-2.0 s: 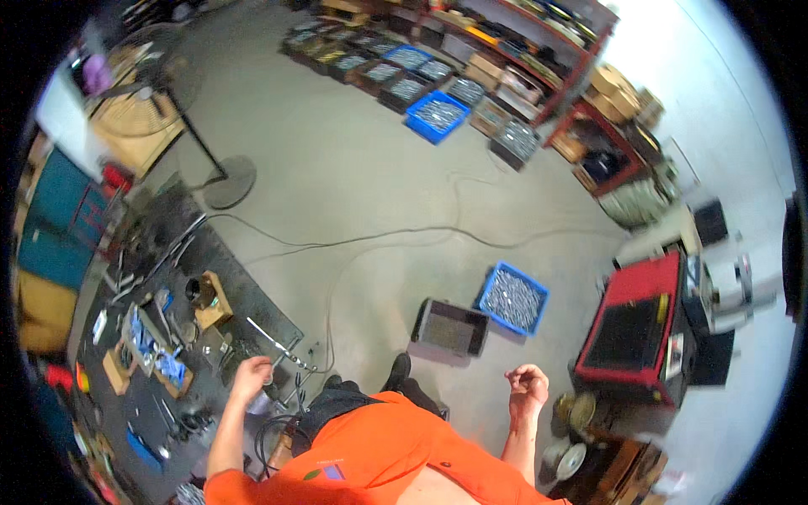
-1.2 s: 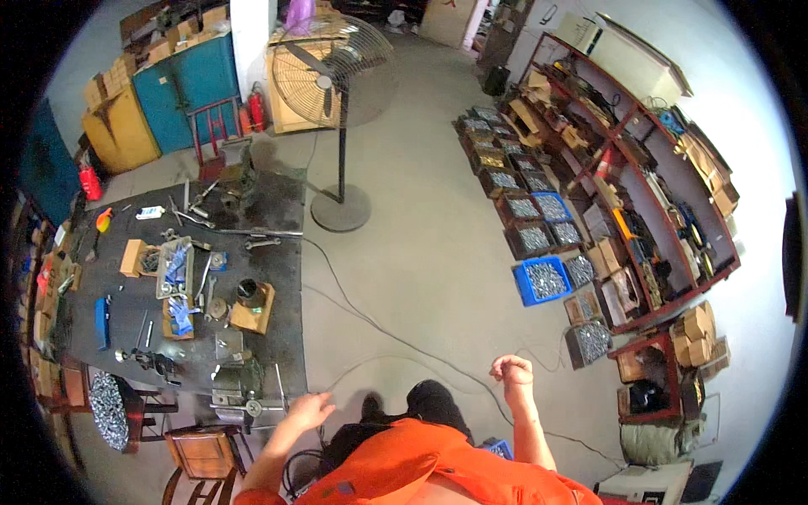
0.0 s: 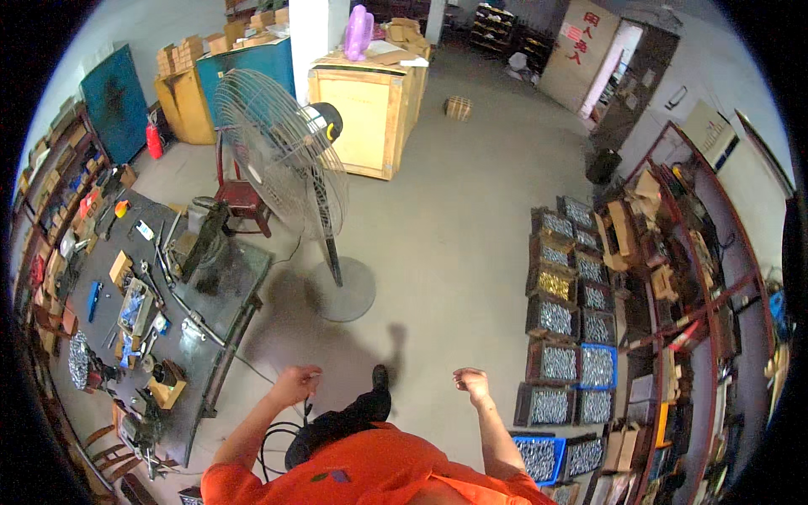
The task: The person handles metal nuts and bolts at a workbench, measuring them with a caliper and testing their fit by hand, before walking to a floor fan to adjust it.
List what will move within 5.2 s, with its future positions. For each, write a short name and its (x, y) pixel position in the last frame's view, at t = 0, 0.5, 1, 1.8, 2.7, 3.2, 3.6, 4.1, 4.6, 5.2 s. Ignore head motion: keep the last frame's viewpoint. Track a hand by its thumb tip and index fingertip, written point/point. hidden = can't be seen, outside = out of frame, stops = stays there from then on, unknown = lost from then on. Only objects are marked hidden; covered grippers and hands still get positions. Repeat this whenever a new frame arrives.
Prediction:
black pedestal fan: (300, 145) (300, 145) (286, 149) (289, 139) hidden hidden (277, 195) (277, 179) (279, 172) (279, 158)
left hand: (315, 382)/(320, 372) (390, 225)/(389, 218) (332, 139)/(328, 152) (324, 152)/(331, 159) unknown
right hand: (460, 374)/(455, 374) (481, 282)/(478, 286) (469, 186)/(467, 188) (406, 164)/(406, 167) (337, 139)/(335, 142) (323, 141)/(322, 144) (297, 139)/(295, 144) (253, 155)/(252, 159) (188, 202)/(177, 207) (161, 232)/(150, 238)

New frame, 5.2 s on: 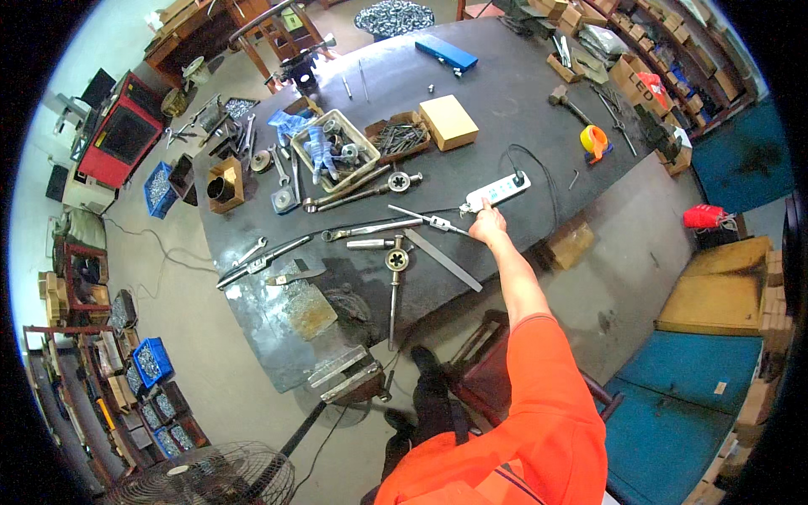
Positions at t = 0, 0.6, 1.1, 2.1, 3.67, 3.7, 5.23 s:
left hand: outside outside outside outside (181, 459)/(183, 457) (173, 448)/(175, 446) (136, 180)/(139, 180)
right hand: (478, 228)/(487, 198) (481, 227)/(485, 224) (485, 359)/(488, 361) (445, 429)/(446, 431) (283, 455)/(282, 455) (280, 455)/(280, 455) (166, 204)/(169, 202)

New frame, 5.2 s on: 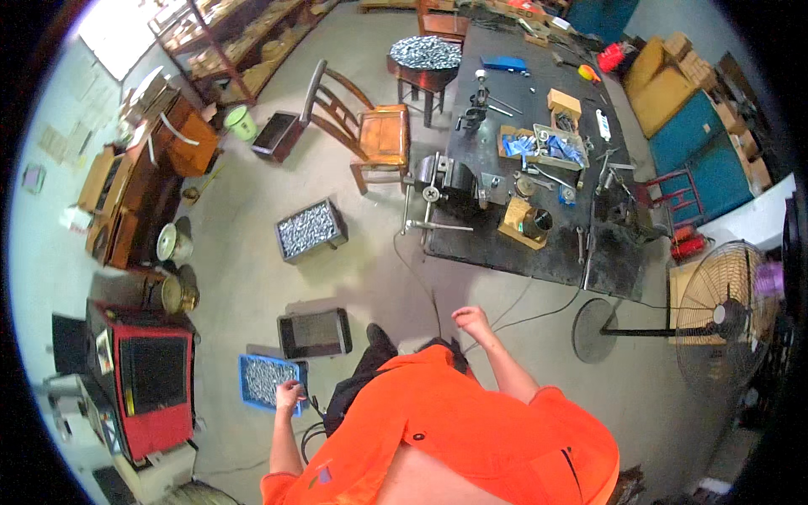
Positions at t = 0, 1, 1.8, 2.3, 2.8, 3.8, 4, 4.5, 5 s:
wooden chair with glossy orange seat: (366, 130) (366, 130) (374, 101) (381, 98) (404, 91) (440, 84) hidden hidden hidden
thin dark round file: (506, 72) (506, 72) (506, 72) (506, 72) (506, 72) (515, 66) (512, 66) (461, 52) (441, 55)
silver plug gauge: (502, 105) (502, 105) (502, 105) (502, 105) (502, 105) (502, 105) (502, 105) (502, 105) (485, 101)
left hand: (298, 385)/(298, 381) (281, 195)/(284, 196) (340, 136)/(341, 139) (351, 101)/(354, 104) (395, 86)/(396, 88) (474, 101)/(473, 99) (474, 101)/(472, 98) (456, 91)/(453, 89) (455, 88)/(449, 91)
right hand: (458, 320)/(453, 318) (543, 136)/(504, 28) outside (421, 12)/outside (420, 11)/outside (433, 101)/(442, 103) (444, 100)/(461, 101) (479, 100)/(492, 104) (481, 106)/(481, 110)

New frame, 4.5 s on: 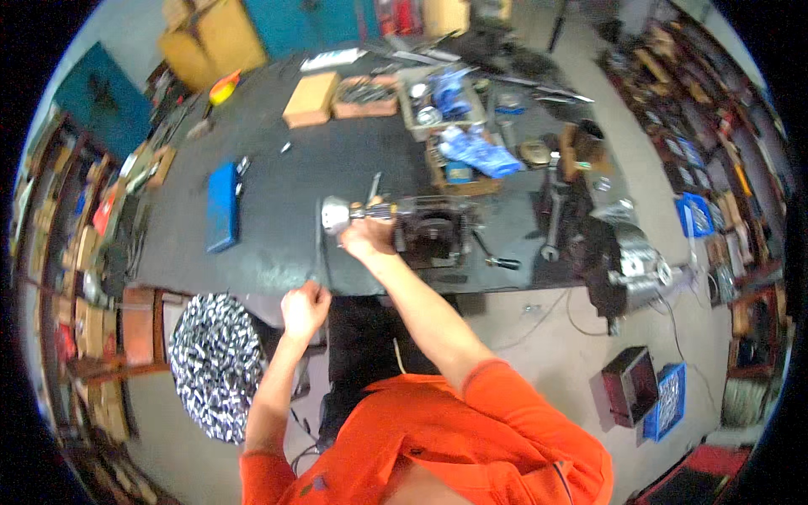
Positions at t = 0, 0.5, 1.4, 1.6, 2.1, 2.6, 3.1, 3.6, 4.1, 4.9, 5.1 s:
hand-crank machine with silver chuck: (419, 227) (442, 220) stops
thin dark round file: (317, 252) (316, 289) (343, 363) (344, 366) (377, 356) (371, 365) (389, 402) (395, 366) (406, 339) (392, 348) (384, 348)
silver plug gauge: (374, 189) (363, 219) (343, 329) (340, 332) (361, 340) (350, 346) (359, 375) (369, 350) (381, 324) (362, 331) (356, 328)
small silver nut: hidden hidden hidden hidden hidden (214, 357) (312, 393) (352, 349) (324, 324) (337, 332) (338, 324)
left hand: (323, 290)/(315, 297) (318, 291)/(323, 305) (363, 379)/(368, 396) (373, 391)/(378, 407) (221, 347)/(213, 336) (232, 347)/(228, 335) (310, 355)/(324, 353) (352, 341)/(354, 339) (328, 329)/(323, 320) (342, 339)/(340, 327) (349, 337)/(349, 324)
right hand: (347, 237)/(356, 211) (360, 234)/(365, 236) (359, 351)/(348, 337) (359, 352)/(362, 345) (378, 360)/(385, 353) (370, 368)/(378, 358) (379, 398)/(386, 385) (381, 376)/(387, 364) (407, 356)/(407, 351) (382, 365)/(395, 354) (369, 357)/(382, 346)

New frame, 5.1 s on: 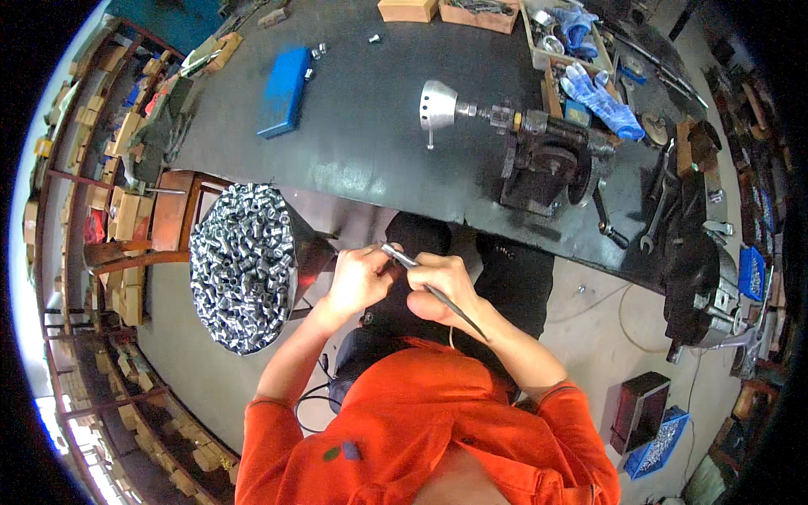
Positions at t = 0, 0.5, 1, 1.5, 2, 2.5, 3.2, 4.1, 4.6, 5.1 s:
thin dark round file: (442, 297) (470, 300) (466, 298) (468, 302) (464, 301) (446, 310) (442, 315) (445, 310) (460, 296) (468, 298)
silver plug gauge: (408, 261) (448, 267) (446, 269) (447, 272) (442, 274) (417, 282) (415, 284) (416, 278) (440, 263) (450, 267)
small silver nut: (386, 252) (380, 126) (295, 91) stops
small silver nut: hidden hidden hidden hidden (250, 194) (289, 266) (338, 277) (324, 272) (316, 241) (310, 64)
left hand: (392, 269)/(396, 253) (384, 134)/(382, 118) (253, 196)/(257, 179) (269, 201)/(262, 190) (272, 202)/(263, 197) (351, 233)/(364, 246) (398, 268)/(403, 255) (378, 270)/(378, 255) (369, 241)/(365, 231) (359, 134)/(351, 116)
right hand: (413, 299)/(431, 288) (450, 312)/(464, 305) (450, 310)/(464, 303) (450, 309)/(462, 305) (444, 310)/(458, 304) (427, 318)/(438, 312) (424, 323)/(434, 314) (429, 321)/(446, 312) (445, 306)/(460, 302) (450, 305)/(464, 301)

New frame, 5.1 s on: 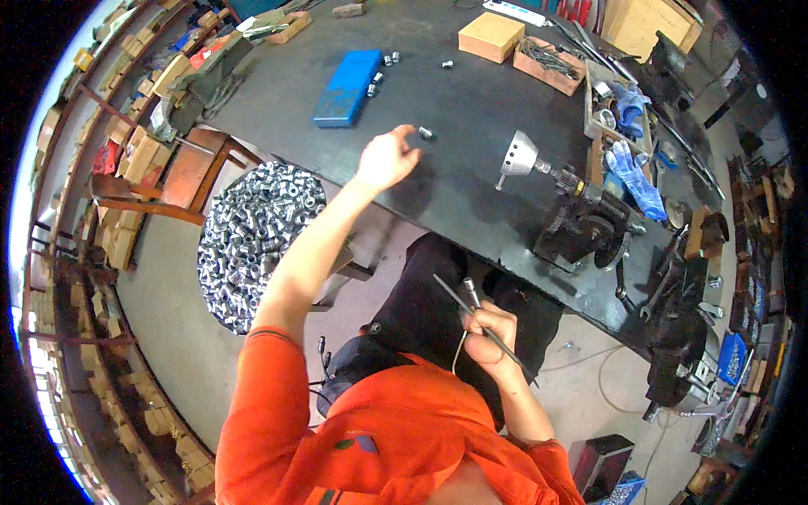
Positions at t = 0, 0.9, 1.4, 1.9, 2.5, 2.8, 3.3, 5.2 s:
thin dark round file: (486, 331) (481, 331) (465, 332) (470, 341) (467, 341) (463, 345) (487, 339) (482, 337)
silver plug gauge: (476, 299) (469, 301) (449, 301) (441, 305) (438, 304) (442, 310) (472, 305) (471, 305)
small silver nut: hidden hidden (396, 257) (419, 281) (428, 289) (431, 295) (408, 267) (448, 128)
left hand: (417, 151)/(413, 131) (298, 202)/(288, 201) (379, 254)/(391, 247) (419, 293)/(421, 277) (432, 296)/(432, 275) (433, 289)/(431, 292) (406, 272)/(412, 262) (321, 174)/(324, 161)
right hand: (469, 333)/(481, 332) (462, 335)/(475, 335) (449, 340)/(464, 336) (446, 342)/(461, 338) (446, 343)/(458, 340) (443, 343)/(454, 340) (473, 351)/(487, 346) (468, 341)/(480, 341)

